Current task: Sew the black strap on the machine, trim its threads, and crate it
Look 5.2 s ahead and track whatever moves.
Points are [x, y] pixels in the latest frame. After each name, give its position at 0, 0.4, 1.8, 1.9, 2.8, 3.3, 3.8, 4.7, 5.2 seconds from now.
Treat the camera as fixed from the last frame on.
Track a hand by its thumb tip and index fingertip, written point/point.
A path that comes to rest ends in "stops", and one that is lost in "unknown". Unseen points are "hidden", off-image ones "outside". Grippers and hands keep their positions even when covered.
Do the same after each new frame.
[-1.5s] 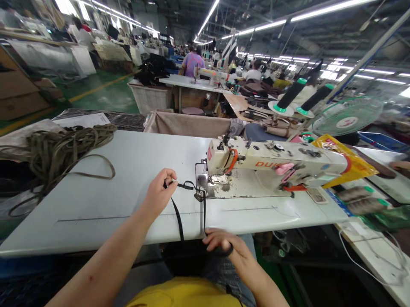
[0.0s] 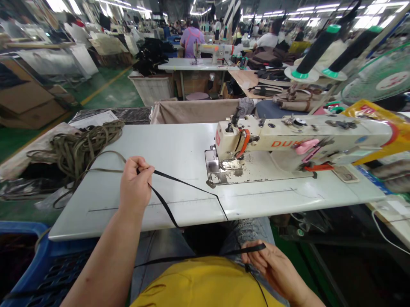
black strap: [163, 175] [161, 175] [189, 207] [190, 204] [212, 207] [216, 207] [217, 207] [215, 209] [218, 205]
left hand: [155, 168]/[143, 165] [156, 170]/[142, 165] [183, 201]/[183, 191] [180, 199]/[187, 185] [216, 198]/[215, 200] [217, 196]/[216, 200] [217, 195]/[222, 202] [217, 203]/[215, 202] [222, 200]/[217, 190]
right hand: [261, 242]/[256, 260] [264, 240]/[265, 262] [197, 227]/[198, 231] [203, 227]/[202, 232] [226, 232]/[224, 232] [229, 228]/[228, 233] [227, 228]/[227, 232] [268, 194]/[262, 194] [306, 155]/[307, 156]

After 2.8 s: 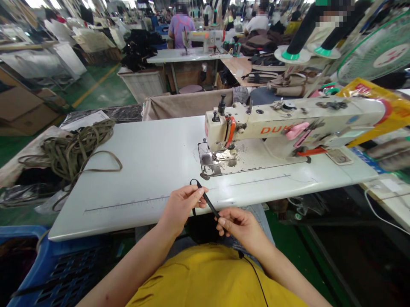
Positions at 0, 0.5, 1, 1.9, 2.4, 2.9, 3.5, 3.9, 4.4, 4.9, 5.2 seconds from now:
black strap: [205, 197] [209, 197] [210, 197] [208, 199] [210, 195] [211, 192] [210, 192] [211, 194] [213, 195] stops
pink thread snips: [302, 138] [302, 138] [302, 138] [302, 138] [307, 137] [240, 191] [228, 204] [228, 200] [228, 200] [229, 201] [227, 203]
left hand: [207, 188]/[208, 191] [209, 186]/[209, 191] [208, 185]/[214, 192] [208, 193]/[209, 192] [213, 189]/[210, 181] [214, 186]/[213, 180] [212, 184]/[212, 181] [215, 190]/[214, 182] [218, 192]/[219, 185] [218, 192]/[219, 186] [219, 194]/[221, 191]
right hand: [219, 220]/[218, 221] [222, 216]/[222, 221] [220, 216]/[222, 220] [260, 181]/[255, 182] [297, 139]/[300, 141] [241, 195]/[242, 199] [225, 206]/[233, 215] [228, 202]/[231, 204] stops

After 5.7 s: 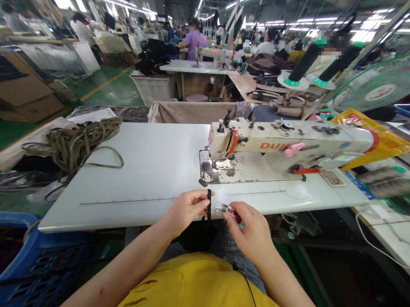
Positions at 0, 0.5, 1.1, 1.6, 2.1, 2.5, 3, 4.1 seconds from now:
pink thread snips: [227, 210] [224, 215] [220, 218] [224, 210] [214, 210] [213, 209] [212, 213] [226, 205]
left hand: [217, 201]/[217, 199] [215, 200]/[215, 197] [217, 204]/[218, 199] [209, 202]/[212, 201] [198, 203]/[196, 200] [200, 203]/[197, 199] [202, 204]/[200, 201] [202, 202]/[202, 200]
right hand: [226, 212]/[228, 212] [222, 216]/[225, 219] [219, 219]/[222, 221] [221, 213]/[224, 219] [217, 212]/[218, 214] [216, 212]/[218, 213] [214, 215]/[216, 219] [216, 206]/[218, 212]

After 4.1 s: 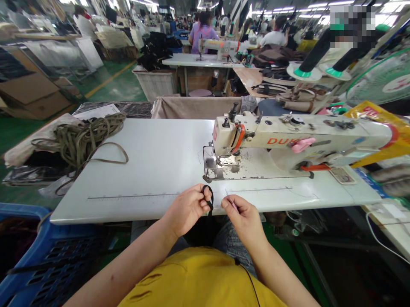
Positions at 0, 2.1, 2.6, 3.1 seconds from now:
black strap: [211, 199] [180, 225] [128, 252] hidden
pink thread snips: [231, 202] [264, 207] [199, 225] [228, 208]
left hand: [206, 198]/[207, 196] [90, 237]/[91, 237] [52, 287]/[40, 298] unknown
right hand: [221, 202]/[223, 209] [247, 208]/[253, 217] [188, 234]/[191, 233] [220, 210]/[221, 209]

